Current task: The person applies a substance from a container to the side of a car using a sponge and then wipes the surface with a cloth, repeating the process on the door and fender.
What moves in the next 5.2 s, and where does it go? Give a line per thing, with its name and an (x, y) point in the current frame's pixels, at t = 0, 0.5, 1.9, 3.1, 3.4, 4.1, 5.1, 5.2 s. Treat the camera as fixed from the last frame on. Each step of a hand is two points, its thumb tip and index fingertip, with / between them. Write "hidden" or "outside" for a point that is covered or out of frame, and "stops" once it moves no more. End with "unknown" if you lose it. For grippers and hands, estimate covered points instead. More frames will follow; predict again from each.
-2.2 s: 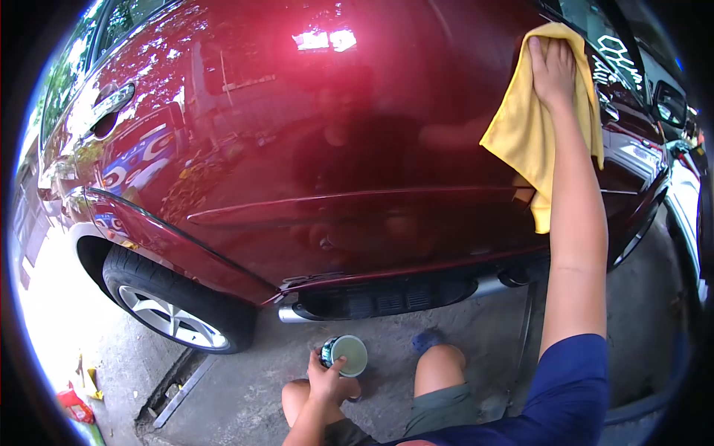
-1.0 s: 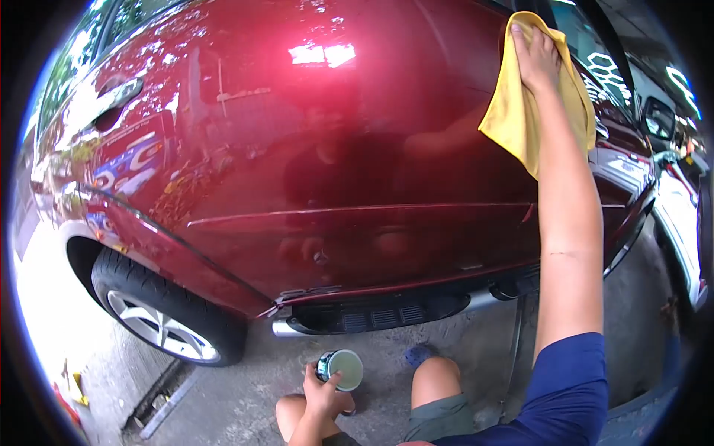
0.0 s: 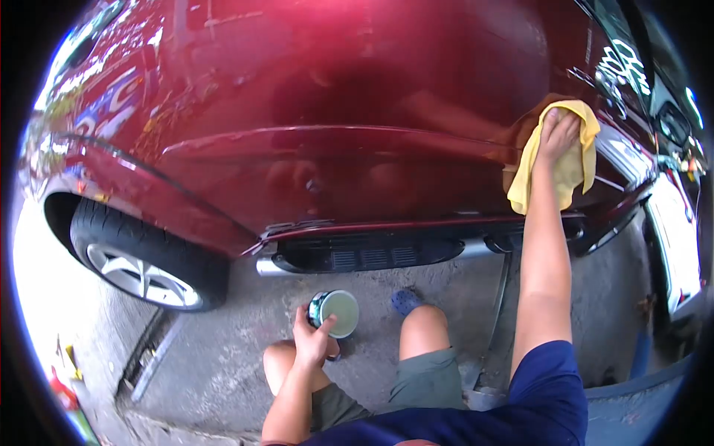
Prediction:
yellow microfiber cloth: (553, 156) (309, 152) (508, 200) (516, 202) (403, 133) (395, 172) (401, 198) (452, 205)
round tub of blue wax: (331, 312) (350, 312) (327, 315) (313, 319) (331, 317) (330, 323) (331, 312) (325, 313)
round gray-green sponge applicator: (339, 313) (357, 313) (334, 316) (322, 319) (341, 316) (338, 325) (337, 313) (332, 314)
left hand: (331, 316)/(316, 306) (349, 316)/(333, 304) (326, 322)/(310, 310) (315, 323)/(295, 312) (333, 320)/(314, 310) (330, 328)/(311, 315) (328, 316)/(312, 305) (326, 318)/(310, 305)
right hand: (548, 108)/(572, 105) (251, 157)/(257, 116) (509, 163)/(525, 162) (495, 170)/(529, 150) (320, 132)/(330, 78) (354, 180)/(349, 143) (367, 199)/(370, 176) (434, 190)/(443, 175)

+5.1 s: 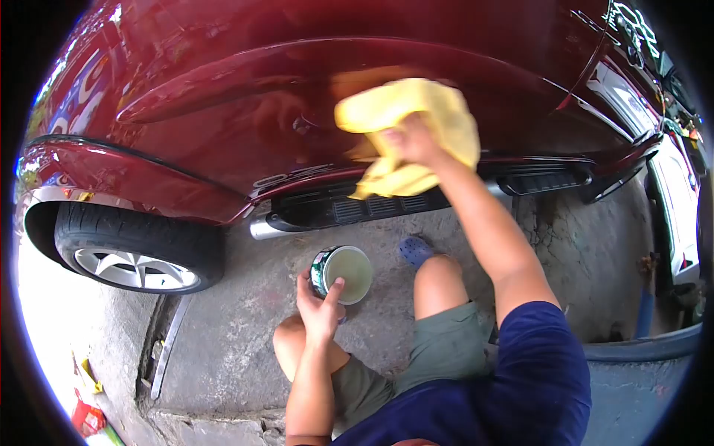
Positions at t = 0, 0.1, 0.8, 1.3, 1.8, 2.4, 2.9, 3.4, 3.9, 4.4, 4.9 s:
yellow microfiber cloth: (415, 132) (473, 140) (370, 141) (423, 169) (397, 175) (342, 178) (494, 164) (536, 130) (556, 109) (478, 102) (540, 159)
round tub of blue wax: (340, 274) (334, 277) (376, 265) (328, 268) (347, 272) (358, 272) (367, 271) (374, 273) (384, 277) (393, 276) (358, 279)
round gray-green sponge applicator: (348, 275) (342, 277) (386, 266) (338, 267) (356, 273) (367, 274) (376, 275) (383, 276) (394, 281) (404, 280) (369, 281)
left hand: (337, 280)/(318, 268) (336, 283)/(315, 269) (377, 270)/(355, 258) (331, 272)/(309, 265) (349, 277)/(329, 268) (374, 270)/(346, 255) (371, 276)/(347, 263) (379, 279)/(355, 265) (388, 285)/(367, 267) (399, 283)/(376, 267) (364, 285)/(339, 270)
right hand: (373, 135)/(374, 108) (451, 123)/(460, 106) (345, 140)/(351, 114) (410, 129)/(434, 133) (435, 144)/(458, 137) (278, 147)/(302, 119) (531, 123)/(549, 130) (542, 93)/(567, 99) (535, 84)/(569, 67) (351, 106)/(376, 57) (559, 107)/(576, 107)

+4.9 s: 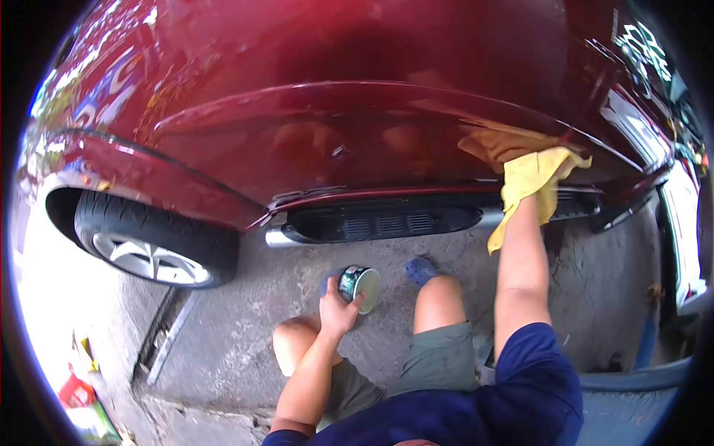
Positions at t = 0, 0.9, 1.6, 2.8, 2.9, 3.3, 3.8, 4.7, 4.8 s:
yellow microfiber cloth: (533, 184) (431, 183) (455, 194) (354, 212) (429, 204) (552, 231) (405, 340) (340, 351) (349, 360)
round tub of blue wax: (357, 288) (377, 283) (373, 291) (389, 305) (387, 300) (403, 309) (385, 367) (359, 328) (359, 329)
round gray-green sponge applicator: (367, 290) hidden hidden hidden hidden (405, 311) (380, 371) (359, 335) (358, 337)
left hand: (362, 293)/(341, 278) (380, 295)/(363, 274) (376, 301)/(362, 280) (397, 312)/(384, 289) (391, 311)/(378, 288) (394, 313)/(389, 291) (373, 371)/(388, 339) (348, 317)/(344, 313) (347, 317)/(342, 314)
right hand: (552, 133)/(570, 132) (416, 140)/(429, 139) (452, 143)/(465, 146) (398, 179)/(400, 173) (473, 187)/(464, 178) (542, 238)/(534, 211) (402, 314)/(379, 324) (374, 355)/(369, 349) (373, 358)/(368, 353)

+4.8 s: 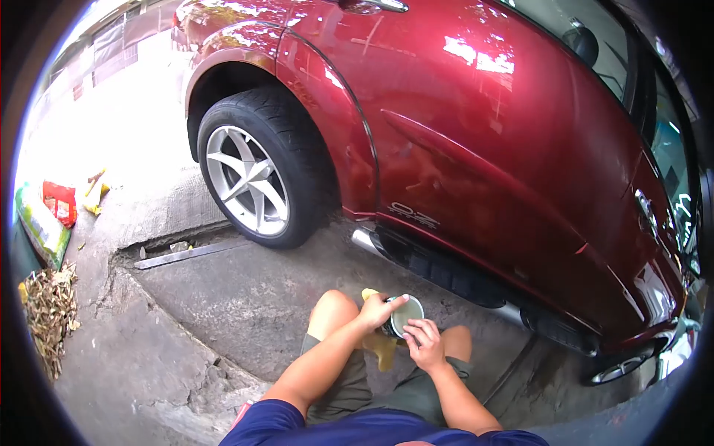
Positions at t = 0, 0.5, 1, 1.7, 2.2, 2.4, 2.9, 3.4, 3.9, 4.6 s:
yellow microfiber cloth: (379, 337) (377, 328) (348, 281) (316, 261) (293, 261) (297, 254) (326, 263) (322, 264) (325, 272) (282, 237)
round tub of blue wax: (403, 316) (390, 293) (367, 259) (343, 257) (323, 262) (324, 259) (351, 264) (347, 269) (325, 231) (312, 227)
round gray-green sponge applicator: (407, 313) (415, 276) (503, 13) hidden hidden hidden (506, 16) outside (446, 1) hidden
left hand: (407, 297)/(393, 303) (376, 269)/(385, 284) (351, 243)/(356, 254) (333, 243)/(330, 255) (314, 248)/(311, 260) (316, 246)/(311, 255) (342, 249)/(340, 255) (341, 255)/(332, 261) (304, 220)/(312, 225) (297, 217)/(300, 226)
right hand: (406, 336)/(406, 329) (442, 275)/(438, 276) (500, 18)/(505, 13) outside outside outside (501, 19)/(516, 5) (424, 11)/outside (444, 9)/outside outside

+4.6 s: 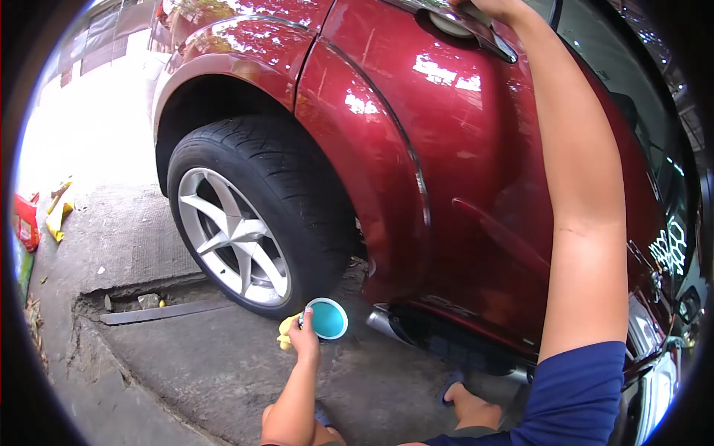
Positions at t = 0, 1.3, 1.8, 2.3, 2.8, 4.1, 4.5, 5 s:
yellow microfiber cloth: (288, 331) (299, 344) (270, 331) (317, 357) (327, 362) (358, 386) (365, 386) (350, 380)
round tub of blue wax: (326, 319) (325, 321) (307, 314) (333, 329) (342, 339) (375, 362) (369, 360) (367, 361)
round gray-green sponge applicator: hidden hidden (372, 30) (434, 74) (488, 105) (577, 191) (492, 93) (577, 158)
left hand: (307, 309)/(309, 315) (310, 312)/(306, 319) (289, 305)/(288, 310) (318, 315)/(319, 321) (329, 321)/(328, 327) (359, 346)/(363, 347) (357, 342)/(354, 351) (356, 343)/(356, 350)
right hand: outside/(448, 5) (338, 2)/outside (366, 45)/(361, 28) (421, 94)/(417, 80) (466, 118)/(475, 101) (562, 215)/(565, 209) (487, 120)/(478, 97) (570, 166)/(575, 152)

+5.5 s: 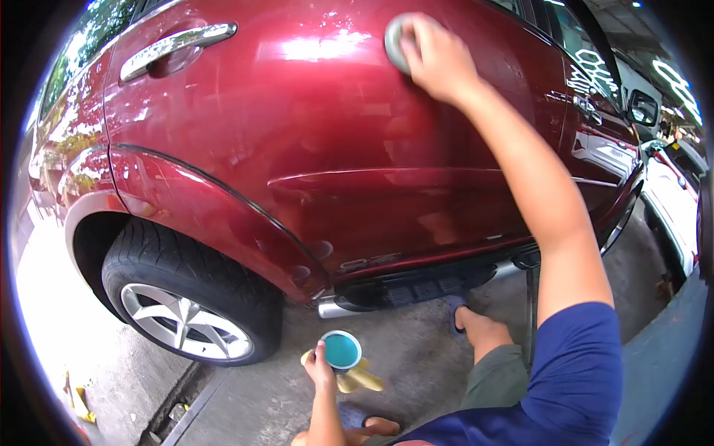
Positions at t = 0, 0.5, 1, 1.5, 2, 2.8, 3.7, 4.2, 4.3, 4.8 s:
yellow microfiber cloth: (357, 378) (317, 357) (327, 367) (314, 362) (284, 362) (303, 365) (350, 366) (357, 367) (354, 374) (339, 373)
round tub of blue wax: (340, 351) (344, 350) (343, 351) (339, 348) (314, 350) (315, 347) (325, 351) (330, 358) (329, 354) (324, 348)
round gray-green sponge applicator: (407, 42) (341, 162) (374, 117) (181, 167) (334, 260) (369, 267) (433, 202) (416, 195) (406, 188) (301, 238)
left hand: (318, 342)/(325, 348) (325, 342)/(326, 348) (322, 345)/(323, 350) (324, 340)/(321, 347) (295, 346)/(300, 350) (293, 344)/(300, 347) (303, 347)/(309, 349) (308, 353)/(314, 356) (306, 349)/(313, 353) (297, 346)/(307, 346)
right hand: (407, 40)/(409, 31) (333, 174)/(333, 168) (367, 129)/(365, 118) (183, 163)/(178, 153) (327, 267)/(332, 265) (364, 277)/(367, 271) (424, 213)/(432, 213) (413, 204)/(416, 196) (399, 197)/(402, 187) (313, 262)/(310, 255)

